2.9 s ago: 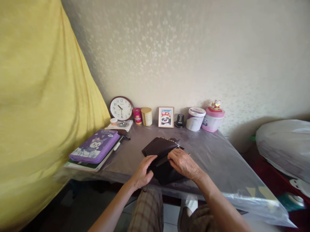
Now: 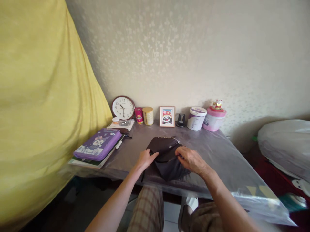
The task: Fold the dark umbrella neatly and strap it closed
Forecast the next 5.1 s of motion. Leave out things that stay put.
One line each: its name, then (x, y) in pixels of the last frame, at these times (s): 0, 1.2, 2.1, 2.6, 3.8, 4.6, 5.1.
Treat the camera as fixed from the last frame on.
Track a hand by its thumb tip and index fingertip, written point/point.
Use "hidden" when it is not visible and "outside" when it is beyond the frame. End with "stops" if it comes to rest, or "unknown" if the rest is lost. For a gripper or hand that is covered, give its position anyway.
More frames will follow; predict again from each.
left hand: (158, 153)/(153, 156) (158, 153)/(161, 152) (147, 150)/(146, 144) (154, 159)/(158, 154) (153, 157)/(155, 154) (159, 158)/(160, 159) (155, 154)/(154, 160)
right hand: (180, 156)/(177, 156) (180, 142)/(177, 141) (165, 143)/(164, 134) (166, 147)/(164, 145) (174, 163)/(173, 165) (172, 151)/(168, 148) (178, 140)/(178, 139)

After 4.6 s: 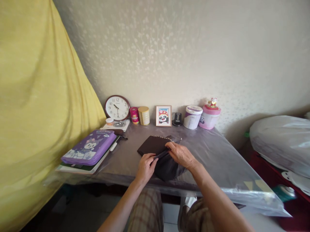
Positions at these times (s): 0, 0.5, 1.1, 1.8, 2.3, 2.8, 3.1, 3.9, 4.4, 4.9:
left hand: (157, 158)/(158, 159) (153, 155)/(152, 161) (147, 154)/(145, 158) (156, 156)/(154, 165) (157, 154)/(156, 165) (154, 155)/(154, 166) (154, 155)/(154, 167) (154, 156)/(154, 169) (153, 155)/(153, 169) (153, 158)/(155, 170)
right hand: (170, 150)/(166, 148) (176, 138)/(175, 138) (163, 142)/(162, 138) (168, 146)/(167, 142) (176, 148)/(173, 148) (187, 177)/(181, 169) (185, 174)/(182, 174) (183, 158)/(177, 156) (167, 145)/(162, 144) (156, 142)/(153, 143)

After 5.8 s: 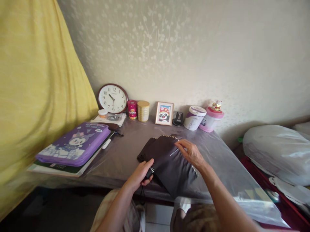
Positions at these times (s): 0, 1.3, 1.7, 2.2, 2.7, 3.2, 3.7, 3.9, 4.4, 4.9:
dark folding umbrella: (167, 162) (163, 162) (162, 160) (161, 162) (161, 164) (160, 162) (162, 161) (161, 161) stops
left hand: (154, 159)/(151, 169) (154, 160)/(150, 168) (154, 159)/(150, 168) (153, 160)/(150, 177) (155, 162)/(152, 175) (158, 166)/(155, 171) (155, 164)/(151, 170) (153, 161)/(149, 169) (153, 161)/(148, 168) (149, 159)/(142, 155)
right hand: (178, 145)/(175, 147) (183, 188)/(181, 189) (187, 176)/(183, 177) (179, 157)/(174, 156) (167, 147)/(165, 147) (159, 147)/(157, 145) (172, 143)/(171, 145) (183, 145)/(183, 148) (189, 170)/(186, 165) (185, 168)/(181, 166)

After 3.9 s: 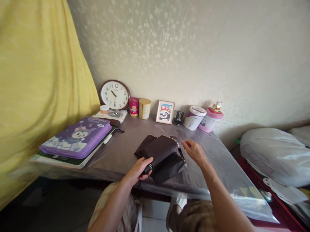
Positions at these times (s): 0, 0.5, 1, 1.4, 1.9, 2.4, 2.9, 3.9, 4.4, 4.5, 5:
dark folding umbrella: (161, 157) (161, 156) (160, 155) (160, 154) (160, 154) (160, 152) (161, 153) (157, 151) (159, 153) (159, 153) (161, 156)
left hand: (154, 157)/(149, 164) (154, 157)/(148, 163) (149, 155)/(143, 151) (153, 162)/(150, 152) (149, 154)/(148, 153) (148, 152)/(145, 157) (149, 156)/(150, 154) (153, 161)/(145, 152) (154, 163)/(147, 150) (155, 163)/(147, 149) (161, 174)/(163, 161)
right hand: (182, 143)/(182, 146) (188, 167)/(185, 162) (184, 165)/(180, 163) (184, 156)/(180, 157) (187, 156)/(178, 148) (189, 145)/(184, 144) (181, 137)/(179, 137) (174, 141)/(172, 141) (174, 146)/(176, 150) (175, 147)/(176, 152) (173, 146)/(173, 150)

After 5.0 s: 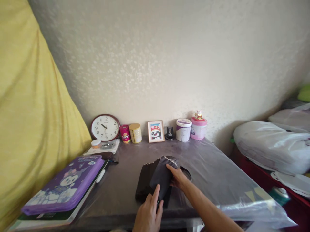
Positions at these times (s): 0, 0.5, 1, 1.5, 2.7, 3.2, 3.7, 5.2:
dark folding umbrella: (157, 180) (160, 180) (162, 179) (163, 182) (165, 178) (167, 179) (168, 181) (165, 177)
left hand: (160, 202)/(160, 184) (163, 205)/(163, 188) (165, 205)/(157, 185) (166, 213)/(163, 190) (166, 203)/(156, 186) (167, 209)/(160, 183) (168, 212)/(160, 184) (169, 191)/(158, 169)
right hand: (167, 164)/(169, 169) (166, 164)/(164, 166) (165, 162)/(163, 165) (165, 164)/(166, 163) (167, 158)/(166, 158) (168, 159)/(168, 158) (169, 158)/(168, 158) (163, 161)/(165, 158)

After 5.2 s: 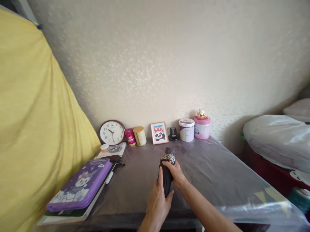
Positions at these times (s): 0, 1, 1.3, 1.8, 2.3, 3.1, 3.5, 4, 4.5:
dark folding umbrella: (167, 177) (157, 181) (152, 181) (148, 182) (147, 182) (153, 181) (159, 180) (157, 184) (157, 186)
left hand: (171, 191)/(160, 170) (160, 173)/(163, 181) (153, 171)/(157, 182) (149, 171)/(153, 183) (148, 172)/(151, 184) (158, 176)/(157, 170) (163, 181)/(157, 170) (160, 175)/(162, 173) (161, 177)/(162, 175)
right hand: (164, 162)/(167, 159) (174, 154)/(167, 156) (165, 163)/(162, 166) (161, 167)/(163, 172) (164, 169)/(168, 174) (164, 163)/(167, 169) (162, 165)/(165, 170) (162, 163)/(166, 167) (163, 162)/(166, 168)

